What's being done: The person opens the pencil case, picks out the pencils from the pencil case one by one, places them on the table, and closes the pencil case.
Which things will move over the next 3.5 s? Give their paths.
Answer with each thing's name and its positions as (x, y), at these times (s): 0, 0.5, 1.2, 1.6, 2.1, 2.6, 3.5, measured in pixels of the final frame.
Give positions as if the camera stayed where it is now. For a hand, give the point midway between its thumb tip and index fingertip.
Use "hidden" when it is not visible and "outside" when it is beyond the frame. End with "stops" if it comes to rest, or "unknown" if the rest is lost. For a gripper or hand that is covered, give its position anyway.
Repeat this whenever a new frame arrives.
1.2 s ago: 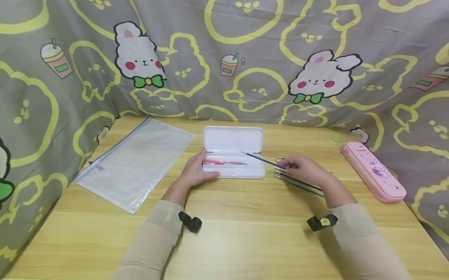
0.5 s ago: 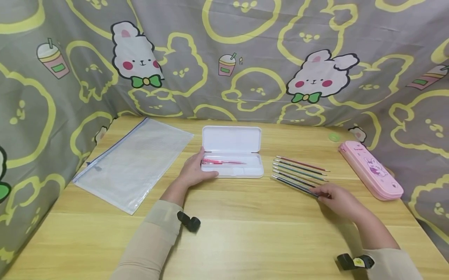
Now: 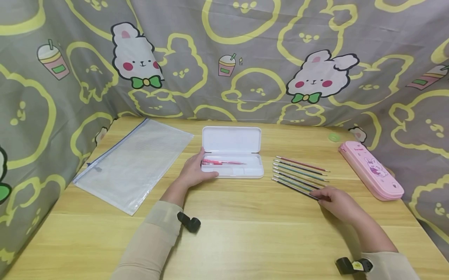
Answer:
white plastic pencil case: hidden hidden hidden (232, 154) (233, 156) (233, 164) (232, 165)
right hand: (317, 200) (308, 180) (266, 135) (260, 127) (262, 135) (263, 155) (258, 165)

